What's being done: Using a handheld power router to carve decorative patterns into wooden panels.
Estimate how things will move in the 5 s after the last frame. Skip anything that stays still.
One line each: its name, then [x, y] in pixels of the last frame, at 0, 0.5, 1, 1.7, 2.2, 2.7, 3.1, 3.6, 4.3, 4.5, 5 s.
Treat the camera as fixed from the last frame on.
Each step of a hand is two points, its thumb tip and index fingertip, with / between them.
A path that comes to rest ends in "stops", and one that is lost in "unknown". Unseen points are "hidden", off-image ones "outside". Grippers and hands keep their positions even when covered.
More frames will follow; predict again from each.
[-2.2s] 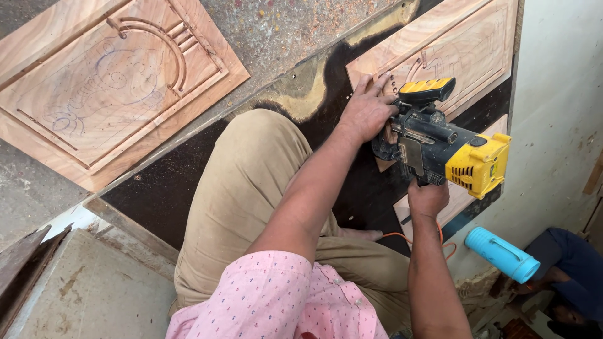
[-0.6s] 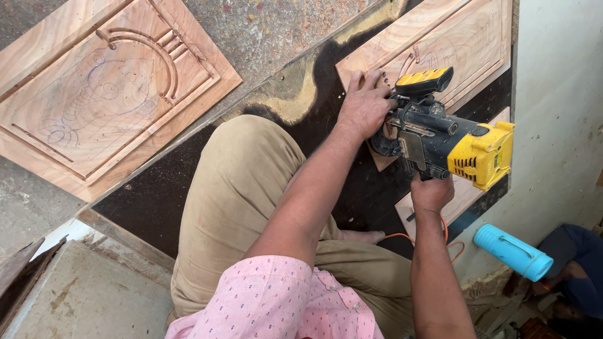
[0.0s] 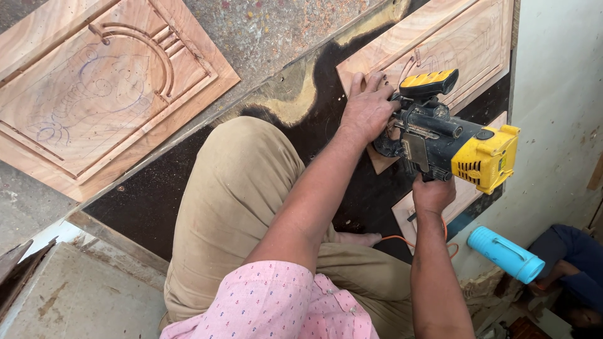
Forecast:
yellow and black power router: [442, 139] [437, 136] [427, 113] [487, 129] [485, 151] [474, 144] [471, 144] [472, 151] [443, 176] [444, 175] [462, 202]
left hand: [387, 113]/[396, 112] [380, 111]/[392, 106] [339, 118]/[326, 82] [335, 112]/[318, 73] [333, 109]/[318, 69] [336, 109]/[320, 69] [333, 110]/[317, 71] [329, 110]/[313, 72] [323, 116]/[309, 74] [351, 162]/[348, 146] [425, 255]/[417, 238]
right hand: [421, 171]/[437, 165] [417, 169]/[433, 164] [409, 161]/[419, 151] [444, 162]/[438, 151] [443, 170]/[440, 156] [432, 168]/[430, 147] [429, 166]/[426, 147] [421, 166]/[429, 164] [404, 203]/[403, 197] [419, 235]/[417, 231] [403, 264]/[420, 261]

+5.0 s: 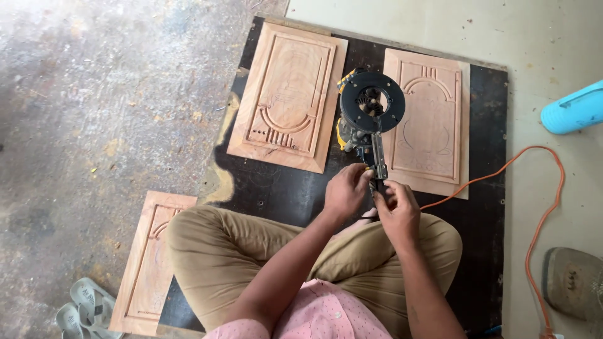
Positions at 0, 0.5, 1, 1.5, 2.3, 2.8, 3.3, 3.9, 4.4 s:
left hand: [372, 172]/[365, 167] [373, 169]/[366, 171] [371, 169]/[362, 174] [371, 169]/[363, 178] [372, 173]/[363, 182] [369, 170]/[363, 179] [369, 169]/[368, 189] [364, 169]/[362, 182] [365, 163]/[363, 181]

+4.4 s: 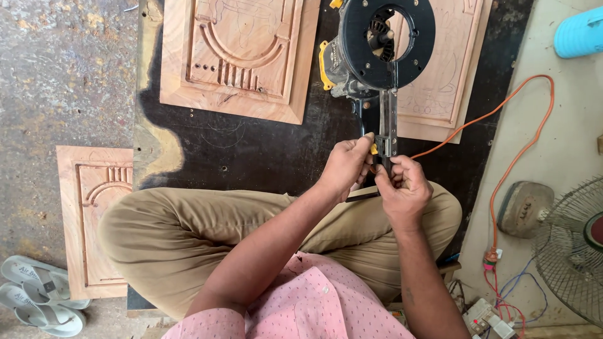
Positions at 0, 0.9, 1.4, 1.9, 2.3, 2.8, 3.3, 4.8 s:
yellow and black power router: [377, 58] [376, 63] [379, 61] [379, 64] [381, 62] [375, 51] [374, 74] [390, 64]
left hand: [369, 134]/[367, 160] [375, 139]/[370, 165] [372, 137]/[368, 161] [375, 139]/[374, 164] [382, 145]/[364, 159] [379, 160]/[367, 156] [375, 175]/[359, 163] [383, 175]/[371, 152]
right hand: [380, 168]/[393, 159] [381, 171]/[394, 160] [382, 170]/[395, 160] [382, 172]/[396, 161] [383, 172]/[396, 162] [381, 170]/[394, 159] [378, 180]/[390, 169] [402, 108]/[394, 100]

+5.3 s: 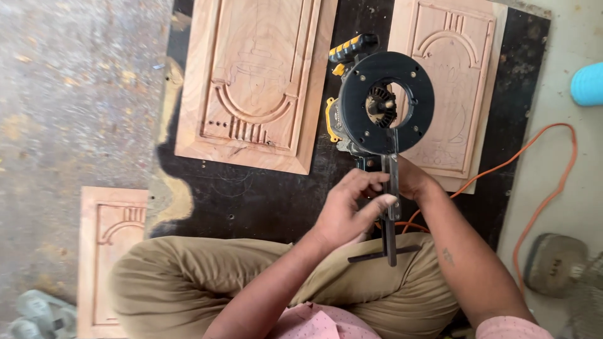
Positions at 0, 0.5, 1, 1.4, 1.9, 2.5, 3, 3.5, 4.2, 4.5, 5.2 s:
yellow and black power router: [379, 118] [376, 111] [388, 117] [391, 122] [396, 116] [355, 113] [321, 127] [331, 117] [338, 118] stops
left hand: [389, 200]/[386, 179] [382, 196]/[378, 156] [398, 187]/[380, 171] [408, 178]/[395, 174] [405, 184]/[393, 174] [261, 151]/[243, 118] [262, 144]/[242, 114] [281, 138]/[280, 119] [275, 133]/[284, 122] stops
right hand: [367, 178]/[368, 177] [376, 173]/[376, 173] [383, 178]/[381, 179] [382, 184]/[378, 180] [385, 158]/[370, 162] [376, 170]/[381, 155] [357, 160]/[357, 150] [361, 153]/[363, 139] [366, 152]/[370, 137] [366, 150]/[369, 135] [372, 146]/[376, 131]

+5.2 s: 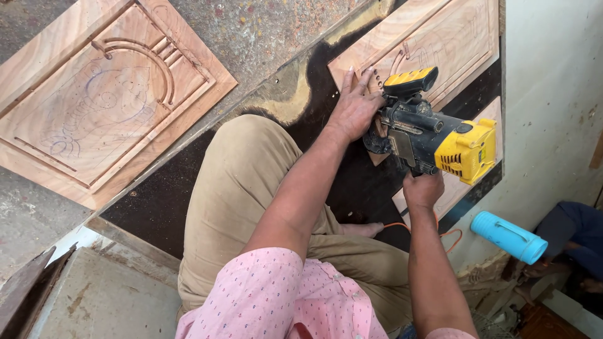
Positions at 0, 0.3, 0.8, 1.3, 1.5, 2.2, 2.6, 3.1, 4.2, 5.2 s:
right hand: [411, 169]/[424, 162] [411, 168]/[427, 161] [412, 170]/[429, 163] [413, 170]/[430, 164] [414, 169]/[432, 162] [415, 167]/[434, 160] [417, 166]/[435, 160] [416, 166]/[436, 160] [419, 165]/[439, 158] [414, 167]/[433, 160]

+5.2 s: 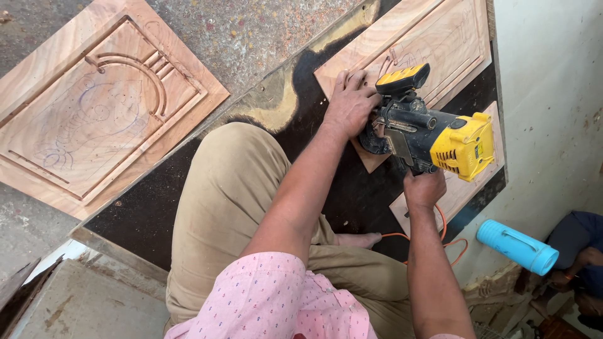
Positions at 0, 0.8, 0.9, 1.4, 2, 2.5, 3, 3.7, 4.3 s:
left hand: [364, 106]/[378, 100] [363, 111]/[375, 107] [364, 112]/[376, 108] [370, 122]/[377, 108] [370, 117]/[378, 108] [363, 105]/[378, 103] stops

